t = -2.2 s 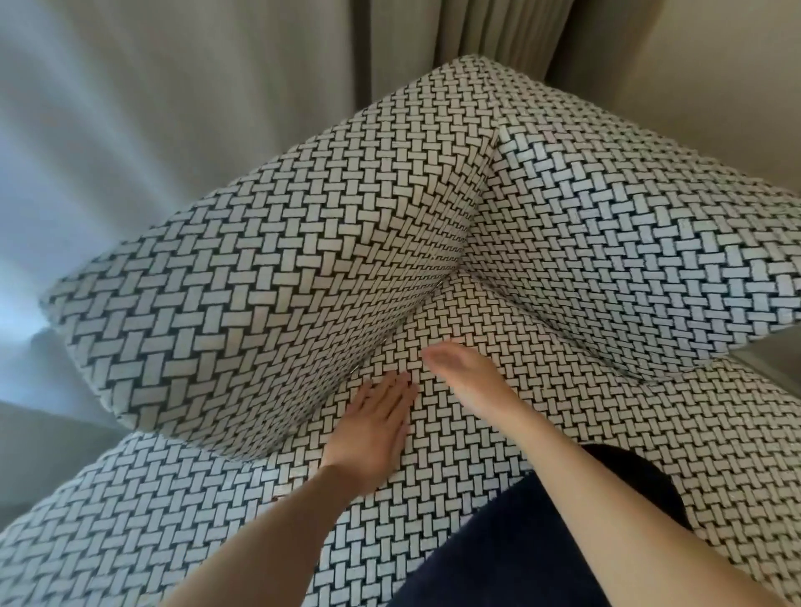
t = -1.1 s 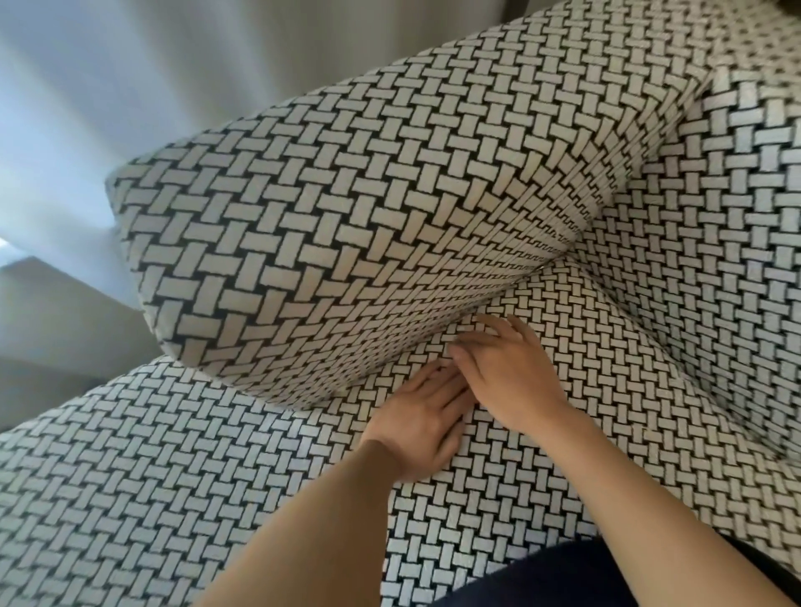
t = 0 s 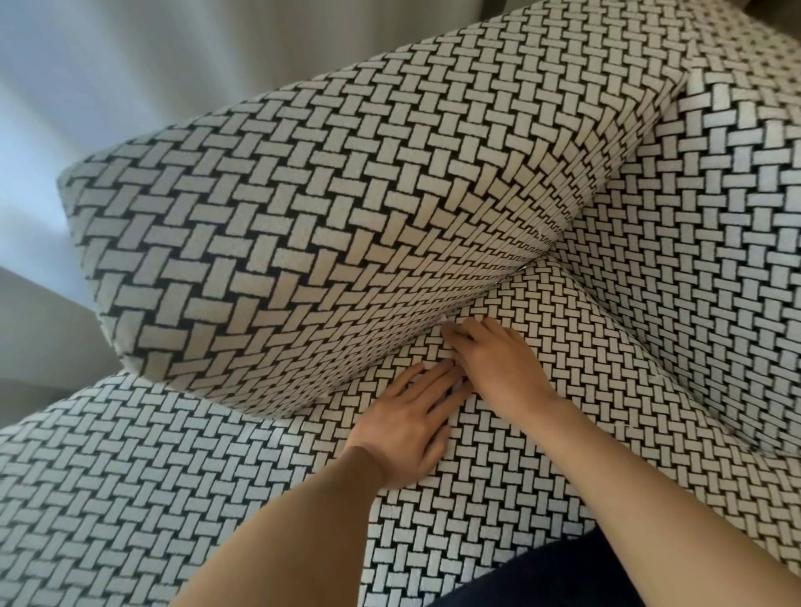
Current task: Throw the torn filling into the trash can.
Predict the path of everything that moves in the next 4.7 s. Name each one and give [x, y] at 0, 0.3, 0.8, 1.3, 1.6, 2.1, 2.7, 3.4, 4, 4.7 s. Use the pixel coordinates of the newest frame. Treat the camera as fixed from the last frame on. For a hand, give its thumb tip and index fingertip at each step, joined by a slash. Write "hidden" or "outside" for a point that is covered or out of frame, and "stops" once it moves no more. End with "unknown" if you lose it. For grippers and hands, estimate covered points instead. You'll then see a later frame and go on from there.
silver coin: [447, 330] [477, 352] [495, 361] [515, 371] stops
silver coin: hidden hidden hidden hidden hidden hidden [523, 302] [518, 358] stops
left hand: [450, 426]/[466, 379] [447, 425]/[464, 378] [481, 409]/[486, 350] [519, 383]/[517, 316] [515, 382]/[511, 320] [514, 381]/[510, 321] [513, 379]/[509, 316] [512, 381]/[512, 320] stops
right hand: [464, 373]/[448, 334] [496, 407]/[477, 369] [514, 399]/[497, 369] [543, 312]/[545, 284] [518, 299]/[537, 252] [501, 293]/[518, 264] [531, 335]/[517, 297] [520, 311]/[508, 281] [494, 290]/[487, 274] [499, 297]/[488, 276]

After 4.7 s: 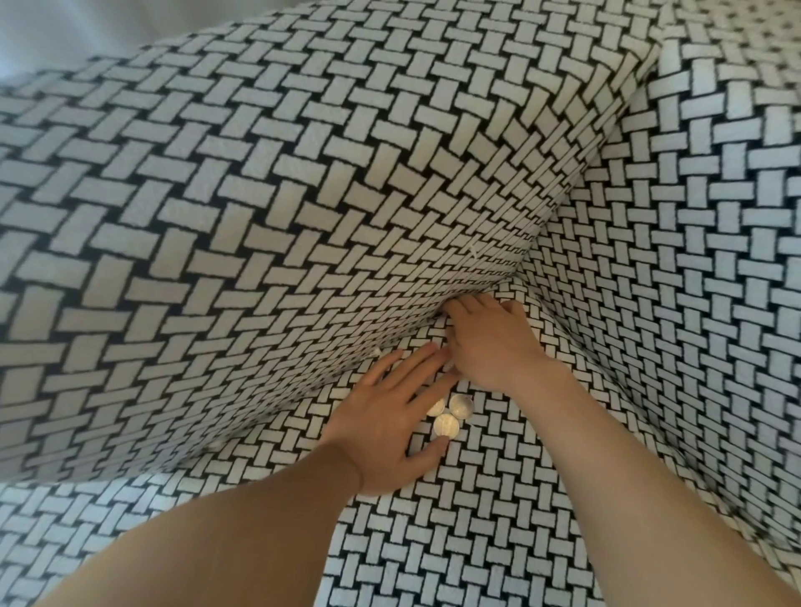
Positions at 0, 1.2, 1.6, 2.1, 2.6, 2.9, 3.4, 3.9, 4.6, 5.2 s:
silver coin: hidden hidden hidden hidden [480, 388] [485, 416] stops
right hand: [446, 327]/[439, 300] [435, 320]/[437, 306] [432, 320]/[438, 300] [446, 340]/[433, 313] [495, 436]/[468, 382] [525, 387]/[506, 356] [552, 330]/[574, 321] [537, 326]/[566, 315] [532, 333]/[563, 312] [489, 411]/[465, 393]

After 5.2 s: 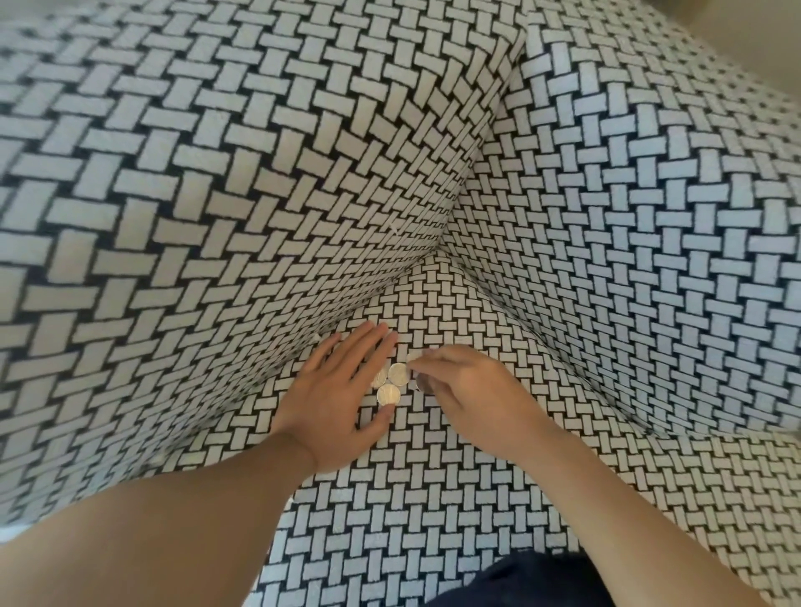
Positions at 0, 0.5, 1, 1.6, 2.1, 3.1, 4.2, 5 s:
right hand: [429, 374]/[405, 362] [455, 312]/[467, 278] [444, 273]/[459, 258] [463, 319]/[492, 291] [465, 327]/[520, 302] [468, 352]/[519, 319] [560, 369]/[587, 375] [554, 371]/[588, 367]

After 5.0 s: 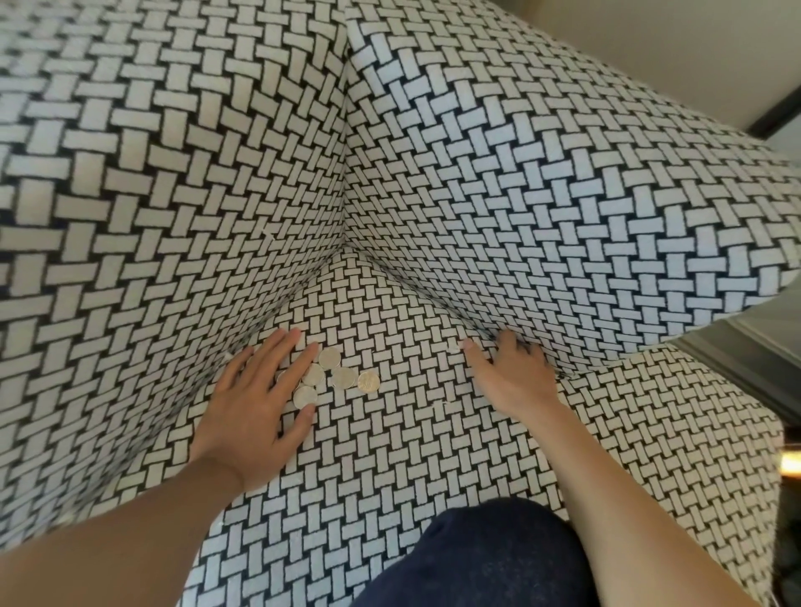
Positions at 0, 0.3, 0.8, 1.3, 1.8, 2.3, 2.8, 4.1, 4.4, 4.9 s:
silver coin: hidden hidden hidden hidden hidden [391, 358] [370, 387] stops
left hand: [312, 393]/[309, 342] [311, 396]/[310, 343] [314, 401]/[313, 343] [313, 400]/[313, 340] [314, 400]/[313, 342] [313, 399]/[312, 340] [312, 401]/[312, 340] [314, 400]/[308, 333] [320, 399]/[315, 317] outside
right hand: [469, 340]/[503, 329] [468, 336]/[499, 328] [474, 340]/[499, 334] [469, 347]/[470, 332] [467, 352]/[469, 342] [394, 351]/[384, 353] [406, 343]/[400, 342] [401, 386]/[402, 385] [467, 403]/[466, 401] outside

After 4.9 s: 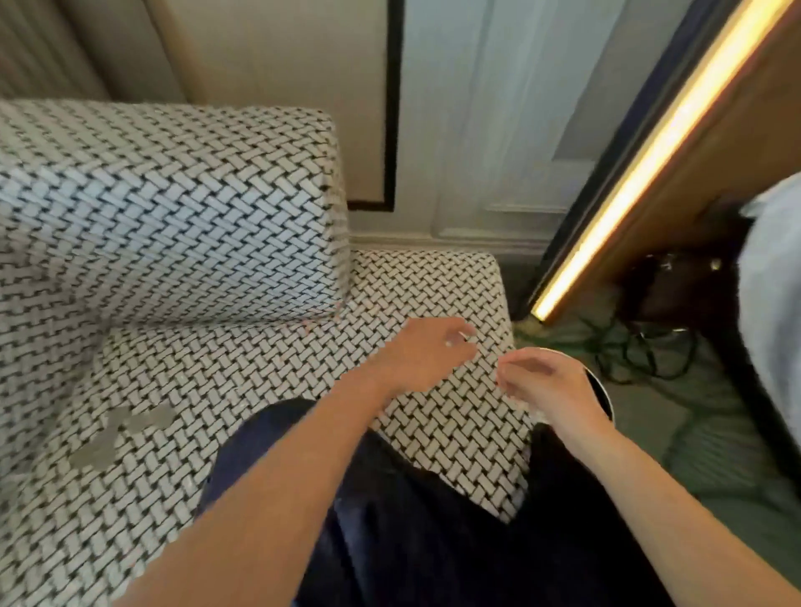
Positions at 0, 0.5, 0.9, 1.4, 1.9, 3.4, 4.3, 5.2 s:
silver coin: [119, 417] [119, 417] [119, 417] [119, 417] [119, 417] [119, 417] [119, 417] [112, 435]
silver coin: [161, 417] [161, 417] [161, 417] [161, 417] [161, 417] [151, 430] [154, 425] [141, 424]
left hand: [478, 339]/[480, 325] [578, 375]/[574, 386] [526, 354]/[520, 349] [181, 369]/[198, 354] [107, 453]/[68, 425] [117, 445]/[103, 447] [120, 434]/[107, 409] [118, 438]/[113, 436]
right hand: [495, 370]/[493, 363] [623, 382]/[608, 366] [507, 360]/[498, 348] [191, 380]/[192, 369] [156, 417]/[159, 385] [148, 427]/[156, 430] [151, 428]/[154, 438] [136, 430]/[135, 412]

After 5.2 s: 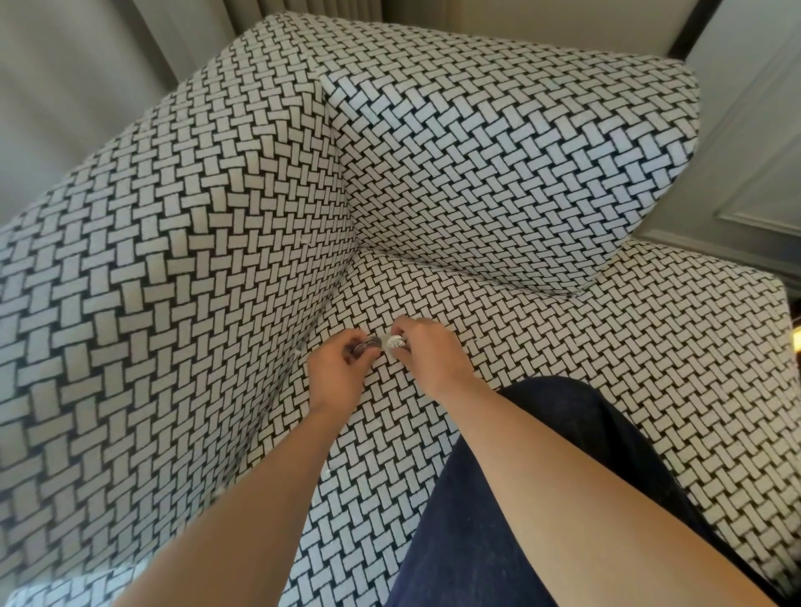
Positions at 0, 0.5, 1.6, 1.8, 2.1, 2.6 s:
silver coin: [392, 343] [393, 344] [671, 78] [638, 84] [612, 83] hidden
silver coin: [372, 343] [373, 341] [596, 80] [601, 66] [594, 77] hidden
silver coin: [397, 343] [397, 344] [677, 74] [643, 80] [617, 80] hidden
left hand: [378, 348]/[375, 344] [377, 347]/[378, 338] [591, 76]/[589, 84] [594, 51]/[585, 84] [587, 58]/[582, 53] [639, 47]/outside
right hand: [393, 346]/[392, 330] [391, 343]/[392, 334] [671, 68]/[660, 100] [642, 76]/[652, 108] [630, 70]/[616, 73] [648, 67]/[644, 41]

